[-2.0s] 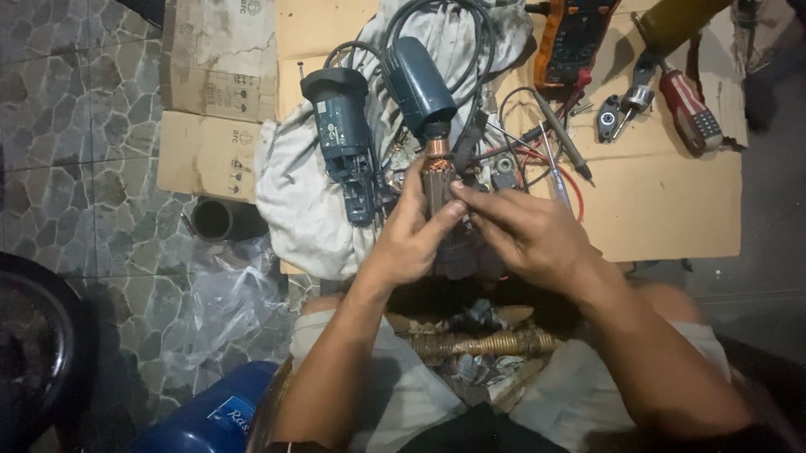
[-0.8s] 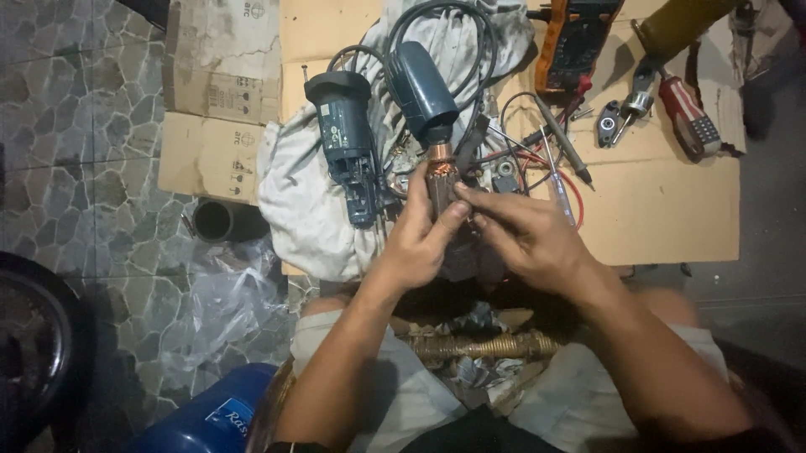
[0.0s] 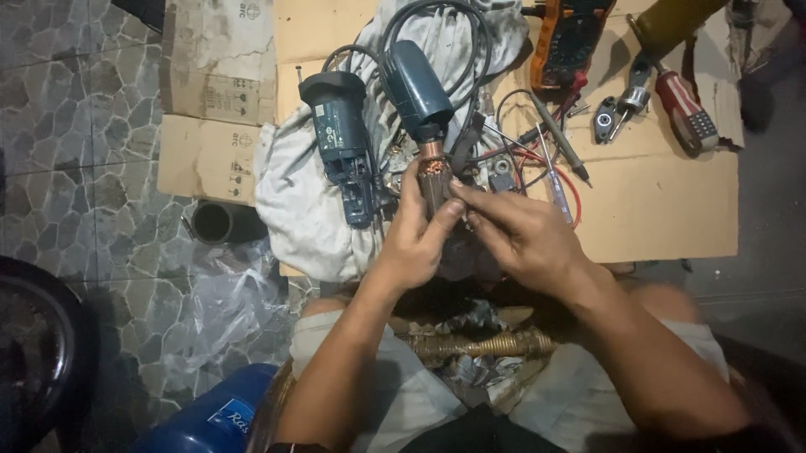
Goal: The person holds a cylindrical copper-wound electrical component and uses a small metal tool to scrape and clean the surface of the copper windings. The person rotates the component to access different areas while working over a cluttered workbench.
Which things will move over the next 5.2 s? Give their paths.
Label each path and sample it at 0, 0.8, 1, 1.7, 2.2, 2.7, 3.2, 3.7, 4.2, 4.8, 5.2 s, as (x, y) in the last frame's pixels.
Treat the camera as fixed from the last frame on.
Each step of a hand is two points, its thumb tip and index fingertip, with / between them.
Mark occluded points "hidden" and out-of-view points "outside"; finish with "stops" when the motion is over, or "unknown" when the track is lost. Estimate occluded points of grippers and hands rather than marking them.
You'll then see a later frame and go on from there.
left hand: (457, 205)/(439, 159) (459, 207)/(444, 163) (474, 218)/(448, 166) (478, 219)/(449, 166) (467, 213)/(447, 163) (462, 207)/(445, 161) (471, 210)/(436, 164) (467, 211)/(442, 163) (471, 209)/(441, 163) (448, 211)/(445, 169) (403, 180)/(444, 172)
right hand: (474, 221)/(459, 195) (477, 218)/(459, 196) (485, 225)/(462, 205) (490, 224)/(466, 201) (481, 220)/(462, 198) (480, 218)/(461, 194) (481, 219)/(458, 195) (478, 223)/(461, 200) (479, 222)/(461, 199) (490, 207)/(468, 171) (486, 216)/(461, 184)

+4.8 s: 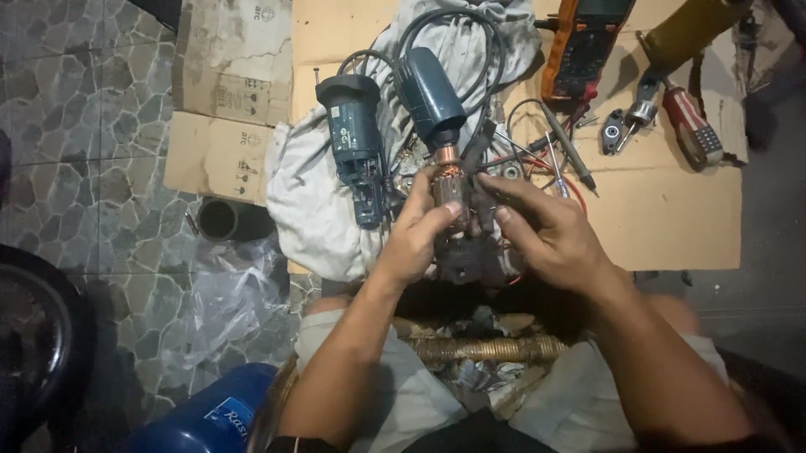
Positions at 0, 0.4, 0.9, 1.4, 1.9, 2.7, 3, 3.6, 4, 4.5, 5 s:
copper-wound motor armature: (451, 195) (446, 204) (451, 199) (450, 200) (450, 202) (450, 203) (448, 200) (460, 203) (412, 185) (434, 192) (452, 192)
red-handled metal hand tool: hidden hidden hidden hidden hidden hidden hidden hidden (565, 180) (605, 165) (605, 165)
dark strip of sandpaper: (479, 145) (479, 145) (479, 145) (479, 145) (479, 145) (479, 145) (479, 145) (479, 145) (479, 145) (477, 150) (490, 157)
left hand: (460, 213)/(457, 172) (416, 181)/(455, 176) (472, 220)/(456, 168) (480, 219)/(458, 168) (478, 222)/(452, 170) (473, 220)/(456, 172) (469, 215)/(452, 166) (488, 216)/(477, 177) (407, 174)/(419, 168) (436, 201)/(431, 165) (456, 198)/(453, 158)
right hand: (501, 210)/(480, 175) (497, 219)/(473, 187) (494, 228)/(467, 201) (494, 228)/(468, 199) (494, 228)/(467, 199) (489, 231)/(468, 211) (486, 231)/(464, 204) (491, 223)/(473, 197) (571, 153)/(576, 117) (469, 174)/(484, 168) (504, 179)/(508, 170)

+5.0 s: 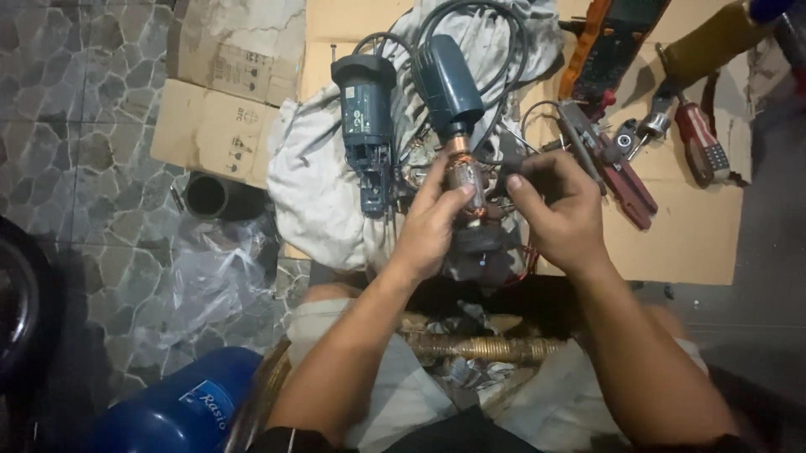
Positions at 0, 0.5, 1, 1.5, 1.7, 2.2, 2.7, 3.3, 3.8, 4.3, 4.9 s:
copper-wound motor armature: (466, 186) (463, 178) (475, 181) (478, 191) (474, 197) (474, 207) (468, 204) (468, 208) stops
dark strip of sandpaper: (510, 154) (544, 163) (546, 170) (519, 181) (501, 197) (497, 202) (489, 185) hidden hidden hidden hidden
left hand: (470, 193)/(469, 152) (456, 177)/(453, 161) (466, 177)/(469, 170) (489, 216)/(462, 174) (489, 234)/(460, 180) (487, 245)/(466, 191) (482, 240)/(465, 192) (479, 244)/(468, 196) (477, 242)/(465, 196) (482, 245)/(467, 192) (474, 240)/(463, 189)
right hand: (519, 178)/(523, 170) (545, 178)/(552, 170) (527, 194)/(543, 168) (509, 197)/(500, 171) (497, 203)/(493, 184) (489, 210)/(492, 197) (487, 186)/(496, 177) (486, 199)/(495, 193) (488, 192)/(499, 187) (484, 206)/(496, 201) (492, 192)/(499, 192)

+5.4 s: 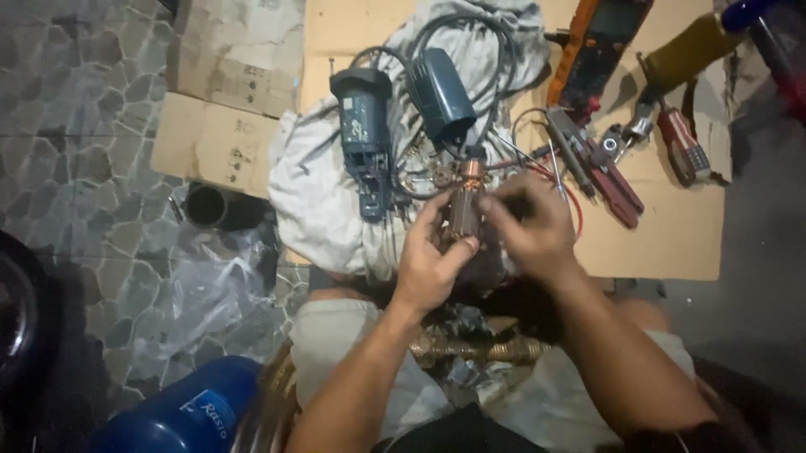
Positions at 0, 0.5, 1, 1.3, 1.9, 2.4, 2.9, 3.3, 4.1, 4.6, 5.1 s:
right hand: (483, 197)/(491, 196) (475, 214)/(483, 208) (464, 230)/(470, 220) (465, 222)/(473, 216) (480, 204)/(488, 199) (476, 217)/(488, 212) (475, 221)/(486, 216) (489, 193)/(500, 195) (483, 199)/(493, 194) (476, 207)/(482, 201) (488, 204)/(490, 195)

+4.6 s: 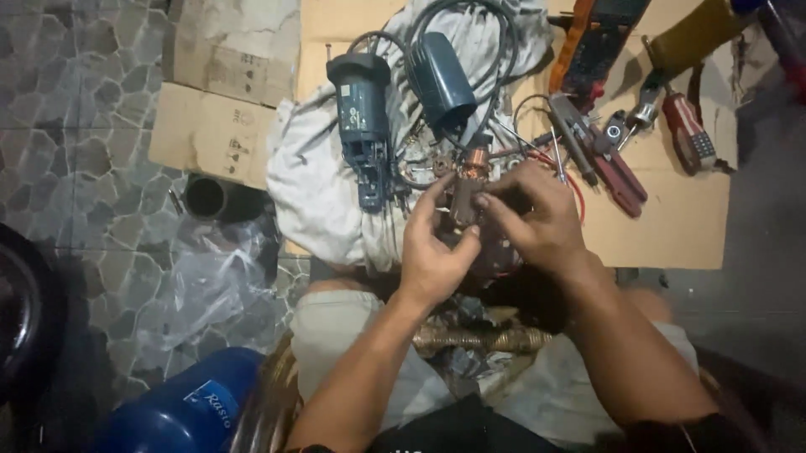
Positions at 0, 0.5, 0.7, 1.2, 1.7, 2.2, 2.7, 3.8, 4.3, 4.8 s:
dark strip of sandpaper: (485, 194) (490, 194) (492, 192) (492, 193) (494, 191) (503, 188) (493, 189) hidden hidden hidden
left hand: (473, 230)/(451, 170) (474, 227)/(452, 174) (467, 220)/(453, 173) (449, 208)/(453, 172) (446, 211)/(453, 171) (479, 225)/(465, 181) (466, 212)/(459, 174) (467, 214)/(464, 177) (473, 223)/(471, 178) (480, 230)/(467, 178)
right hand: (480, 195)/(486, 189) (491, 193)/(494, 183) (494, 191)/(498, 182) (491, 193)/(497, 183) (495, 190)/(499, 181) (497, 192)/(500, 179) (489, 193)/(494, 182) (495, 189)/(493, 165) (485, 208)/(492, 166) (477, 222)/(487, 175)

